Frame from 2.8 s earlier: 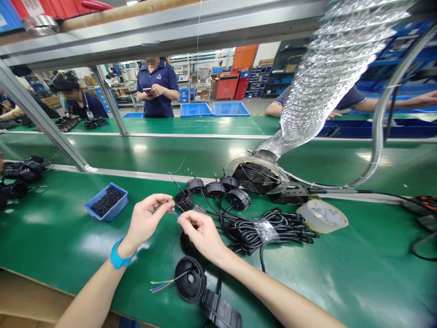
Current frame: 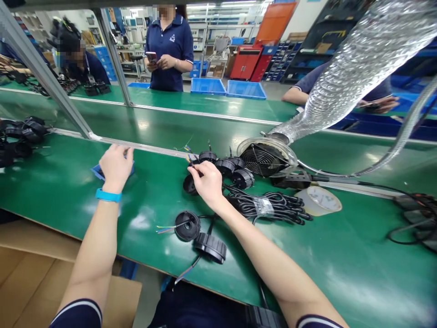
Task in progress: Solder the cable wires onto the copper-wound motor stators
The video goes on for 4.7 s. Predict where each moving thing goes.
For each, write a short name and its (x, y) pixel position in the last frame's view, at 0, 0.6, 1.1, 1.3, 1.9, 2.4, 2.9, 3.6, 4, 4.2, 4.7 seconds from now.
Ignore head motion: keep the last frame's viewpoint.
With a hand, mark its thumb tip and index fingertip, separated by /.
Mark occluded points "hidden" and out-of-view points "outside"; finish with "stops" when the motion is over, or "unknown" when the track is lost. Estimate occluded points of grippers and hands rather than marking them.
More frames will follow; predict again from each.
black round motor housing with cable: (190, 185) (190, 179) (189, 174) stops
black round motor housing with cable: (187, 225) (187, 225) (178, 210) (182, 204) (189, 201) (191, 195) stops
left hand: (133, 149)/(130, 151) (125, 167)/(119, 165) (118, 162)/(119, 161) (118, 162)/(118, 161) (120, 153)/(124, 154) (179, 175)/(175, 167) (180, 177)/(174, 169) (185, 184)/(180, 178) (178, 174)/(170, 168) stops
right hand: (191, 167)/(190, 171) (176, 160)/(180, 156) (172, 200)/(170, 207) (178, 191)/(175, 196) (181, 183)/(177, 190) (185, 180)/(182, 187) (185, 181)/(181, 188) (182, 181)/(182, 186) (184, 179)/(184, 186) (182, 182)/(182, 189) (181, 182)/(182, 190)

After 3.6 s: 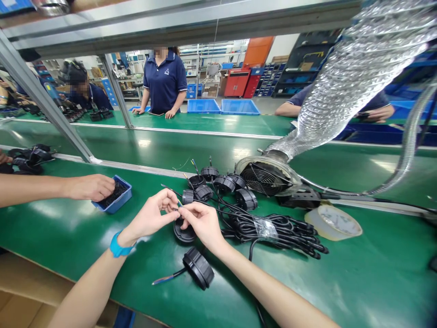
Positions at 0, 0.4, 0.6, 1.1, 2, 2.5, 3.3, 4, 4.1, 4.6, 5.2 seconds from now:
left hand: (181, 212)/(177, 205) (173, 202)/(166, 194) (172, 196)/(162, 192) (172, 199)/(163, 194) (170, 201)/(163, 198) (171, 199)/(162, 196) (171, 200)/(162, 198) (171, 199)/(163, 198) (171, 200)/(163, 198) (172, 202)/(166, 202) (180, 204)/(183, 199)

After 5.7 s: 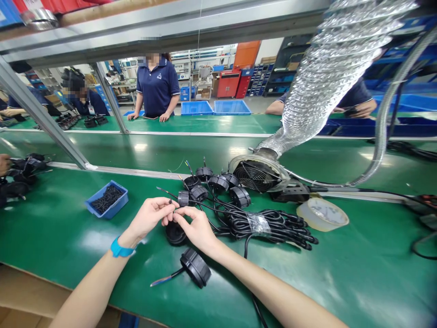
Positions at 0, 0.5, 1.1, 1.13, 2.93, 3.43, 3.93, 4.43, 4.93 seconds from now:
black round motor housing with cable: (177, 232) (176, 232) (175, 233) (175, 233) hidden hidden (176, 215) stops
black round motor housing with cable: (195, 267) (195, 267) (195, 267) (195, 267) hidden hidden (188, 256) (190, 252) (188, 252)
left hand: (177, 206)/(179, 209) (171, 200)/(171, 201) (174, 204)/(166, 207) (174, 205)/(166, 207) unknown

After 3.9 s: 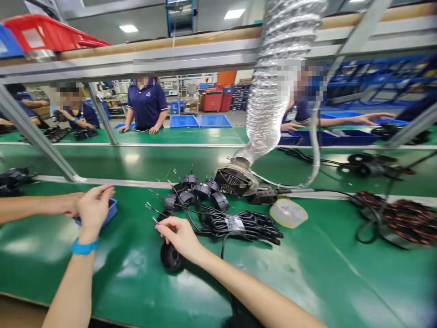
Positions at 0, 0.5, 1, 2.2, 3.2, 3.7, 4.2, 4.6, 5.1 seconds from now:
right hand: (158, 226)/(158, 231) (167, 222)/(163, 231) (167, 223)/(163, 234) (168, 219)/(165, 227) (168, 229)/(163, 237) stops

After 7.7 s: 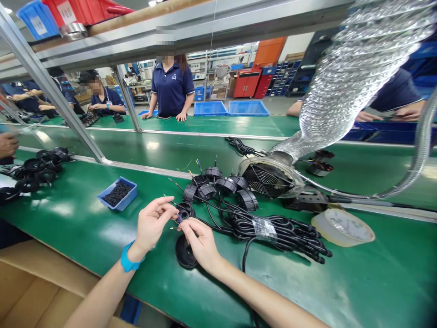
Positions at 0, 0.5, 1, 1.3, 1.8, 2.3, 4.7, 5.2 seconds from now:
left hand: (176, 208)/(174, 198) (176, 213)/(181, 203) (125, 185)/(123, 187) (125, 189)/(123, 192) (133, 188)/(133, 189) (167, 218)/(165, 219) unknown

